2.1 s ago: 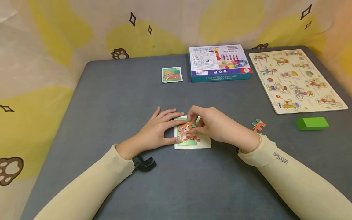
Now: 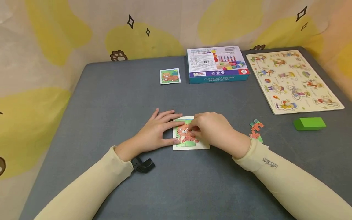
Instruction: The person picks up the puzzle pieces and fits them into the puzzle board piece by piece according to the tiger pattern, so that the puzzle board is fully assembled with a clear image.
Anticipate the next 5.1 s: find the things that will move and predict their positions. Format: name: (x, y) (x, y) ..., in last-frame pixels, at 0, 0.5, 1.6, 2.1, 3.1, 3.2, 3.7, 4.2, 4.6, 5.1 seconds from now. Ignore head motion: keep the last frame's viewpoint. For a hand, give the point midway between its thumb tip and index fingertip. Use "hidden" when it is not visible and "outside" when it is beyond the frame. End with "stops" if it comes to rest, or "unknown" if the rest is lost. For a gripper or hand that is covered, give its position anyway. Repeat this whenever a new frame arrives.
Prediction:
teal and orange puzzle piece: (256, 125) (256, 125) (218, 124) (199, 128) (199, 132) stops
green and orange corner puzzle piece: (256, 136) (256, 136) (256, 136) (256, 136) (256, 136) (256, 136) (238, 140) (199, 138) (199, 141) (198, 142)
right hand: (189, 133) (232, 120) (216, 127) (199, 129) (234, 131) (246, 135) (240, 141) (199, 137) (197, 140) (197, 146)

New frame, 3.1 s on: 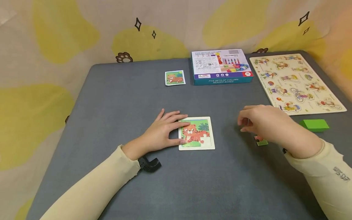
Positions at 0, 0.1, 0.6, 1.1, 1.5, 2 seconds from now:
green and orange corner puzzle piece: (261, 141) (261, 141) (245, 139) (206, 138) (206, 140) (205, 142)
right hand: (239, 132) (250, 136) (245, 141) (205, 137) (202, 140) (202, 146)

